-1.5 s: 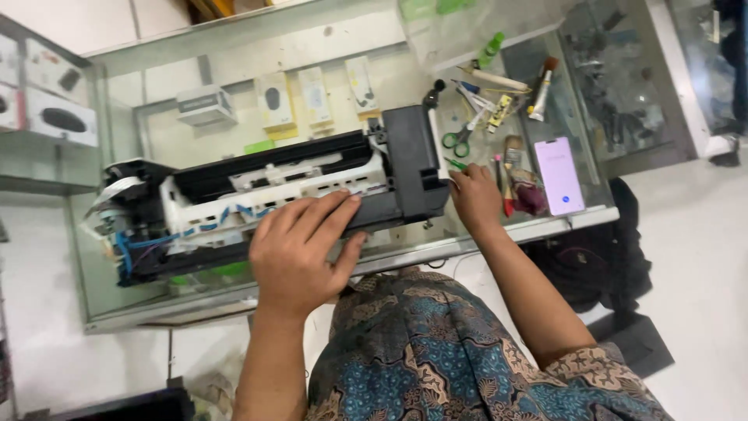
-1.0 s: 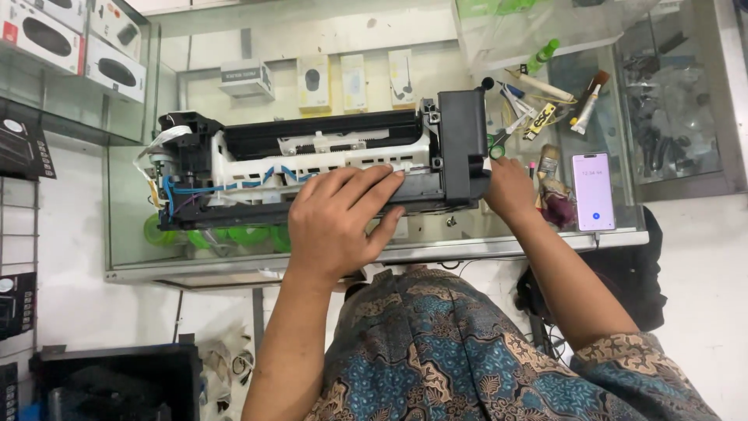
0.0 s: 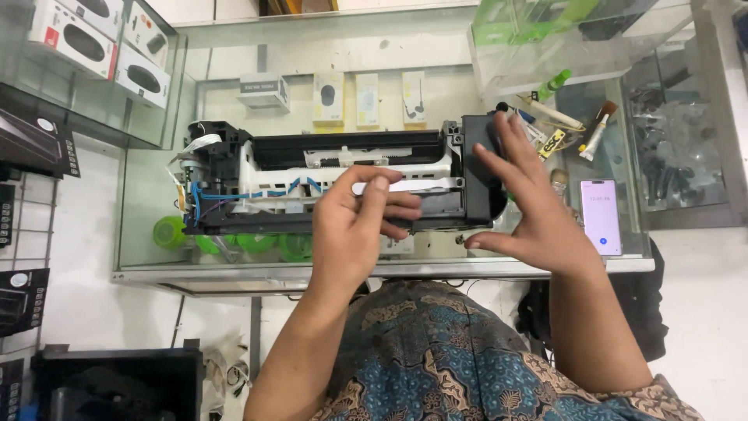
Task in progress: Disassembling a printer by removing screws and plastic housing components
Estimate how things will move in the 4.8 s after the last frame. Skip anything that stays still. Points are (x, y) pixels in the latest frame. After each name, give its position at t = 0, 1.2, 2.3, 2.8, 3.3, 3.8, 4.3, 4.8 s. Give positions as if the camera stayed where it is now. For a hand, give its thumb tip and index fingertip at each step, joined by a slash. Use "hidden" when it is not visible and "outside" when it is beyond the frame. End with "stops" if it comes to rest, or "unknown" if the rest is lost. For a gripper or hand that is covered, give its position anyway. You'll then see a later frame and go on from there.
black and white printer chassis: (339, 179) (343, 180) (343, 181) (339, 179) (345, 196) (343, 183) stops
flat metal pry tool: (403, 186) (436, 185) (451, 171) (445, 171) (439, 172) (431, 173) hidden hidden
left hand: (381, 182)/(398, 181) (418, 182)/(422, 181) (435, 163)/(427, 180) (455, 151)/(451, 178) (433, 201)/(449, 172) (453, 166)/(467, 178) (479, 147)/(469, 182) (444, 164)/(459, 175)
right hand: (458, 243)/(475, 146) (448, 226)/(470, 155) (450, 224)/(481, 148) (451, 214)/(480, 148) (457, 245)/(495, 171) (462, 233)/(498, 159) (459, 227)/(483, 175) (501, 159)/(484, 107)

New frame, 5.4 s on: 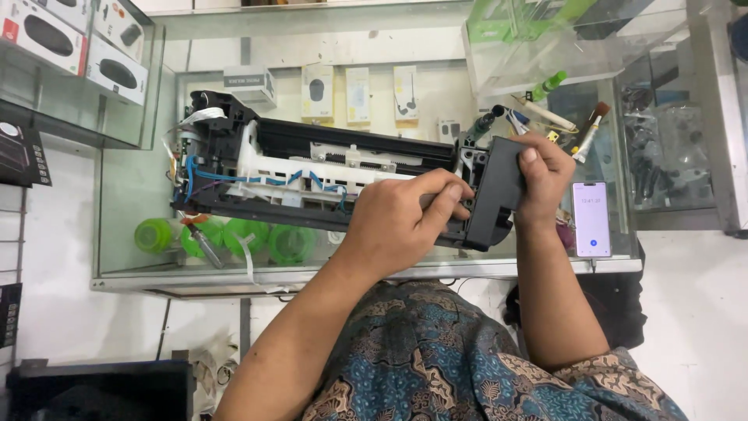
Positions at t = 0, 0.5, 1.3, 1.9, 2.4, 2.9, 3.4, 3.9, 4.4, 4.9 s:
flat metal pry tool: (432, 199) hidden hidden (403, 157) (436, 175) (409, 176) (406, 175) (403, 177) (428, 211) (410, 217)
left hand: (456, 187)/(464, 194) (489, 196)/(475, 211) (507, 179)/(504, 170) (431, 149)/(446, 182) (427, 207)/(447, 194) (431, 211)/(423, 213) (426, 208)/(418, 220) (423, 208)/(417, 218) (435, 217)/(438, 181) (404, 197)/(415, 212)
right hand: (524, 150)/(508, 138) (523, 151)/(504, 142) (482, 149)/(472, 147) (479, 136)/(479, 143) (492, 133)/(480, 133) (501, 139)/(490, 145) (503, 151)/(493, 137) (509, 162)/(504, 160) (495, 160)/(476, 134) (434, 257)/(451, 199)

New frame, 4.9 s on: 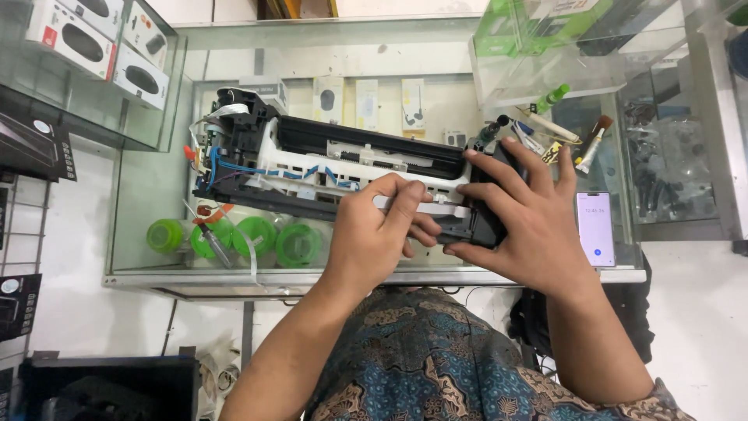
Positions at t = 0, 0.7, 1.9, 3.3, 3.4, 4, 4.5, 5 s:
black and white printer chassis: (348, 175) (351, 173) (362, 171) (365, 188) stops
flat metal pry tool: (423, 207) (434, 198) (437, 195) (441, 228) (440, 227) (434, 220) (428, 214) (457, 215)
left hand: (418, 186)/(428, 204) (444, 178)/(446, 203) (449, 183)/(460, 208) (443, 225)/(465, 212) (442, 216)/(466, 215) (512, 189)/(524, 177) (461, 217)/(473, 225) (439, 219)/(431, 224)
right hand: (445, 249)/(462, 194) (445, 251)/(461, 197) (471, 248)/(475, 208) (475, 249)/(477, 212) (478, 250)/(478, 214) (476, 251)/(466, 173) (477, 250)/(480, 212) (474, 247)/(474, 211)

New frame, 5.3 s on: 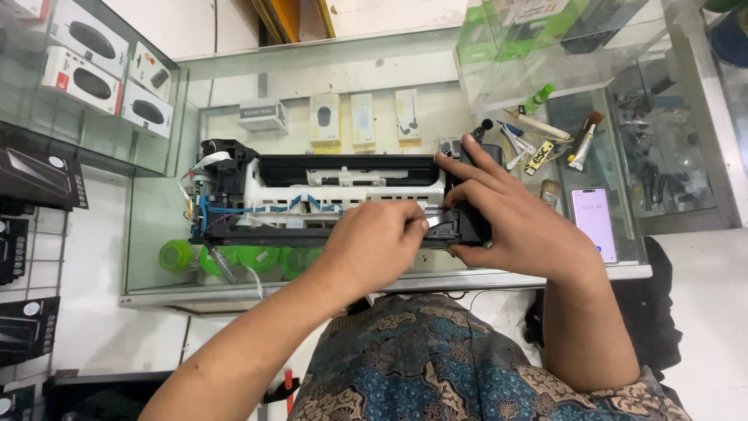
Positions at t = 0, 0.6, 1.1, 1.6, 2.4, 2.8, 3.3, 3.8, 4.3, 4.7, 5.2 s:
flat metal pry tool: (432, 220) (431, 214) (435, 214) (435, 215) hidden hidden hidden hidden hidden (449, 186) (434, 213)
left hand: (426, 223)/(424, 231) (408, 236)/(429, 210) (407, 229)/(427, 206) (418, 227)/(436, 209) (427, 214)/(432, 217) (451, 222)/(457, 215) (488, 185)/(497, 199) (495, 180)/(496, 197) (517, 207)/(516, 220) (432, 192)/(430, 202) (428, 231)/(443, 221)
right hand: (452, 253)/(450, 217) (456, 252)/(453, 218) (456, 251)/(450, 216) (454, 251)/(451, 214) (461, 252)/(460, 210) (462, 249)/(452, 182) (468, 250)/(467, 177) (466, 254)/(469, 195) (467, 258)/(465, 199) (466, 248)/(463, 195) (464, 247)/(463, 196)

